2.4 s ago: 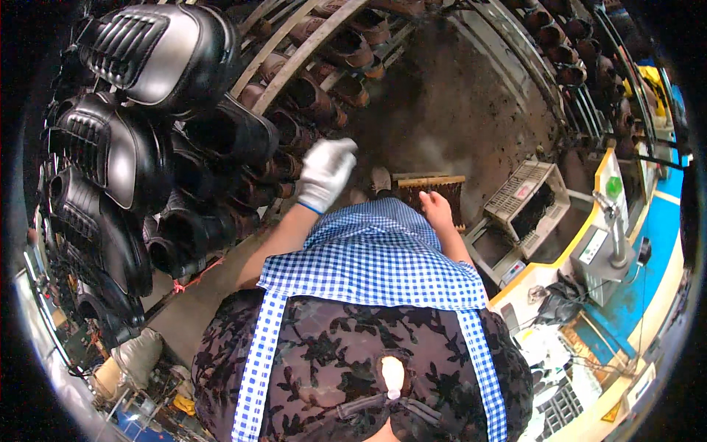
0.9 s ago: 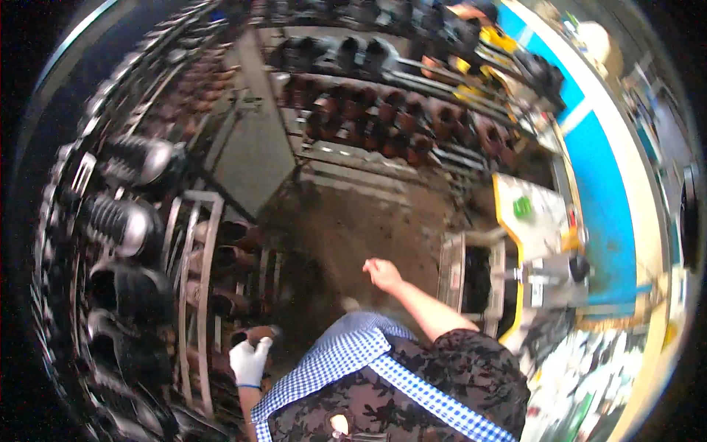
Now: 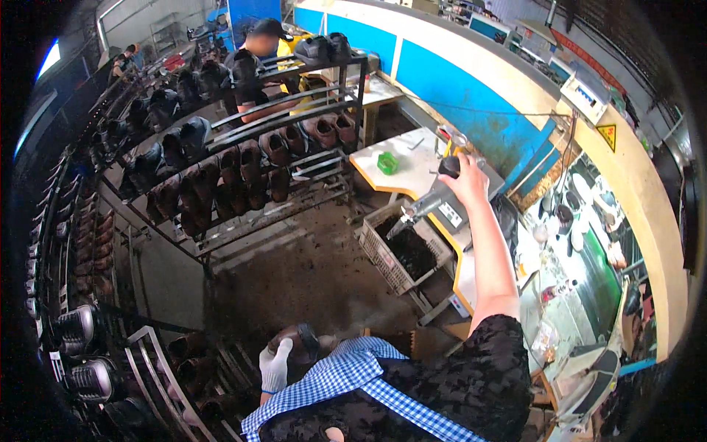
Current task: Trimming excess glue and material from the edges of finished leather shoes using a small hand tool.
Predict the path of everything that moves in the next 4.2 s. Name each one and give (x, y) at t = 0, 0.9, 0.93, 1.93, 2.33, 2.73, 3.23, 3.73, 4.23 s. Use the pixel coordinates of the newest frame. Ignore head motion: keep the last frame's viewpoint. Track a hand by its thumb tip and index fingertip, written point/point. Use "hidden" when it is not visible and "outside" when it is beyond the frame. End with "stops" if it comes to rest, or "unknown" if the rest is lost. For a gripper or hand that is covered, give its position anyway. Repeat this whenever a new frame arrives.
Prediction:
brown leather shoe: (294, 343) (285, 354) (284, 353) (261, 339) (267, 336) (253, 329) (259, 341) (257, 358) (263, 348)
small trimming knife: hidden hidden hidden (269, 312) (280, 328) (273, 300) (273, 310) (277, 334) (283, 325)
left hand: (288, 341)/(289, 335) (279, 344)/(281, 340) (278, 344)/(280, 341) (261, 333)/(265, 328) (272, 329)/(276, 330) (253, 330)/(252, 326) (260, 340)/(256, 335) (269, 352)/(265, 348) (289, 349)/(281, 338)
right hand: (442, 178)/(462, 151) (443, 181)/(459, 157) (441, 181)/(456, 159) (275, 319)/(264, 312) (284, 319)/(272, 317) (266, 308)/(265, 309) (270, 321)/(265, 322) (295, 333)/(280, 333) (297, 325)/(282, 324)

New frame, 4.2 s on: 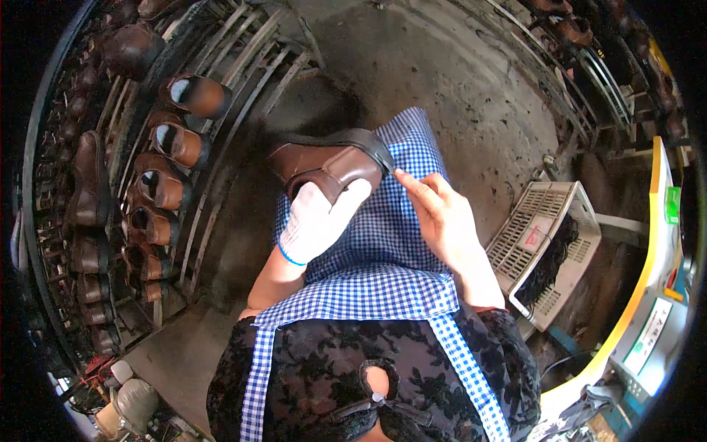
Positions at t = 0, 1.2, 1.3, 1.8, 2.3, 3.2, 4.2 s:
brown leather shoe: (331, 164) (320, 167) (286, 177) (312, 229) (319, 244) (323, 227) (317, 145)
small trimming knife: (397, 172) (408, 165) (409, 164) (383, 194) (381, 221) (404, 210) (418, 164)
left hand: (360, 204)/(370, 183) (285, 132)/(263, 101) (312, 147)/(282, 100) (352, 196)/(346, 144) (374, 214)/(376, 169) (352, 204)/(352, 157) (245, 122)/(262, 110)
right hand: (411, 195)/(398, 172) (407, 185)/(387, 183) (408, 177)/(396, 173) (404, 185)/(383, 165) (409, 205)/(407, 193) (408, 215)/(410, 206) (398, 180)/(399, 138)

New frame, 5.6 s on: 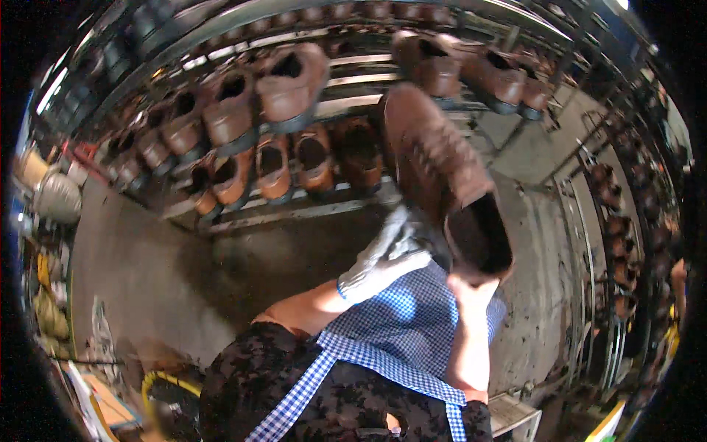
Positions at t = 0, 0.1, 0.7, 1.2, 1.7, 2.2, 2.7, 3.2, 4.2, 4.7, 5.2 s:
brown leather shoe: (444, 182) (429, 131) (371, 86) stops
brown leather shoe: (428, 66) (428, 66) (428, 66) (458, 117) (472, 266) (462, 268) (460, 271) (463, 266) (444, 239) (440, 238) (432, 236)
small trimming knife: hidden hidden (448, 183) (491, 218) (529, 292) (474, 315) (504, 306) (516, 295) (492, 276) (479, 266) (475, 268)
left hand: (421, 265)/(405, 209) (426, 262)/(421, 212) (439, 203)/(438, 160) (510, 146)/(488, 135) (472, 249)/(487, 252) (469, 291)/(474, 285) (464, 293)/(475, 281) (462, 280)/(469, 270) (473, 281)/(470, 263) (471, 278)/(472, 261) (461, 278)/(466, 260)
right hand: (446, 274)/(487, 230) (439, 214)/(478, 178) (429, 183)/(421, 176) (453, 230)/(492, 200) (493, 290)/(510, 265) (491, 305)/(495, 293) (491, 292)/(500, 286) (495, 295)/(509, 279) unknown

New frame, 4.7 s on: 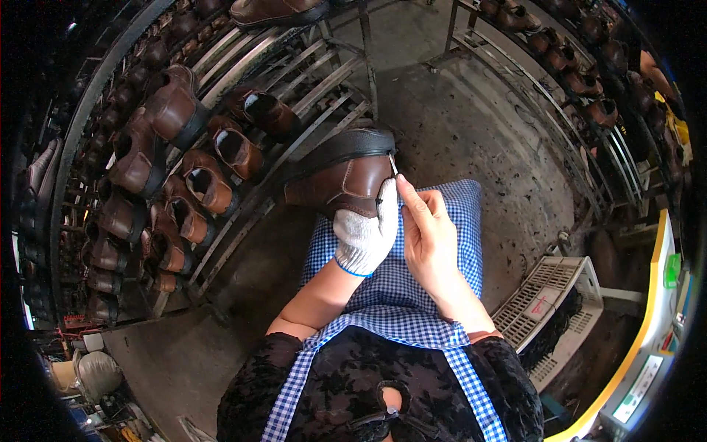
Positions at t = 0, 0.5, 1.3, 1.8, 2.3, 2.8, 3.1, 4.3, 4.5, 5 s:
brown leather shoe: (338, 172) (335, 175) (332, 175) (335, 177) (334, 178) (347, 184) (369, 183) (364, 249) (359, 259) (364, 271)
small trimming knife: (395, 171) (394, 176) (390, 173) (390, 174) (389, 175) (413, 146) (446, 161) (435, 219) (413, 242) (417, 245)
left hand: (397, 189)/(388, 170) (393, 192)/(387, 172) (389, 188)/(382, 163) (390, 192)/(382, 174) (387, 194)/(379, 176) (401, 201)/(386, 175) (397, 212)/(396, 193) (383, 231)/(384, 183) (398, 239)/(399, 198) (410, 255)/(410, 215)
right hand: (403, 213)/(397, 179) (403, 216)/(398, 183) (397, 214)/(391, 181) (401, 214)/(392, 183) (396, 217)/(391, 183) (414, 171)/(416, 144) (418, 179)/(421, 157) (433, 216)/(425, 194) (439, 237)/(426, 223) (434, 246)/(431, 232)

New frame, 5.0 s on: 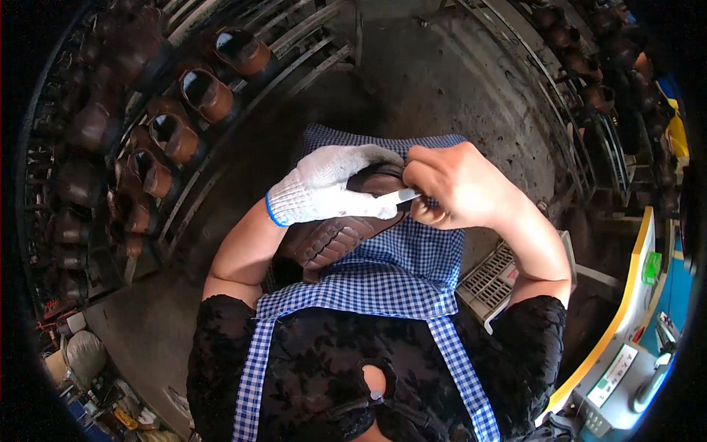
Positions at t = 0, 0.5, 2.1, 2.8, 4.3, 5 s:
brown leather shoe: (340, 224) (345, 215) (366, 121) outside hidden outside
small trimming knife: (402, 197) (434, 165) hidden (377, 94) (424, 88) hidden
left hand: (394, 208)/(395, 163) (378, 200)/(383, 149) (284, 138)/(279, 101) (223, 13)/(231, 9) unknown
right hand: (421, 199)/(419, 183) (422, 196)/(434, 188) (451, 163)/(448, 99) (354, 120)/(349, 98) (421, 97)/(391, 94) (409, 194)/(371, 172)

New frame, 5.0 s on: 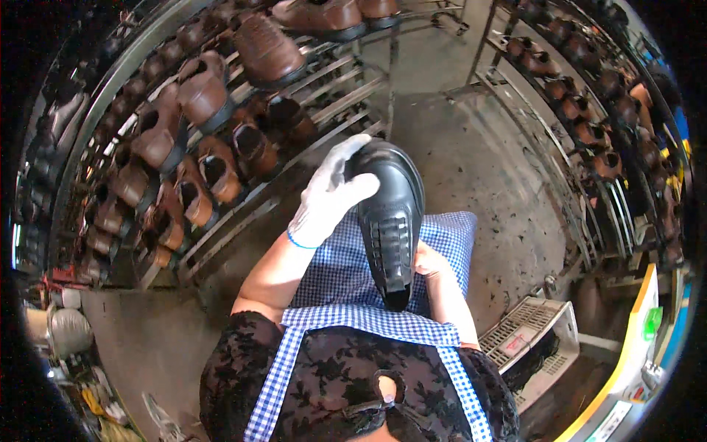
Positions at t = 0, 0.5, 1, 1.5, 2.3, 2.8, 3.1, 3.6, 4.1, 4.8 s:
black leather shoe: (389, 219) (391, 245) (390, 262) (380, 262) (371, 254) (367, 248) (363, 238) (363, 234) (384, 230) (387, 220)
left hand: (375, 185)/(363, 141) (389, 230)/(381, 184) (402, 258)/(397, 201) (392, 261)/(391, 208) (380, 257)/(388, 193) (347, 271)/(370, 203) (337, 266)/(359, 193) (334, 275)/(351, 206) (350, 267)/(363, 208) (363, 247)/(373, 209)
right hand: (416, 261)/(386, 239) (412, 278)/(385, 255) (400, 278)/(379, 254) (388, 280)/(370, 257) (382, 266)/(381, 225) (374, 263)/(376, 224) (373, 256)/(374, 218) (379, 251)/(380, 221) (391, 248)/(396, 223) (400, 237)/(414, 213)

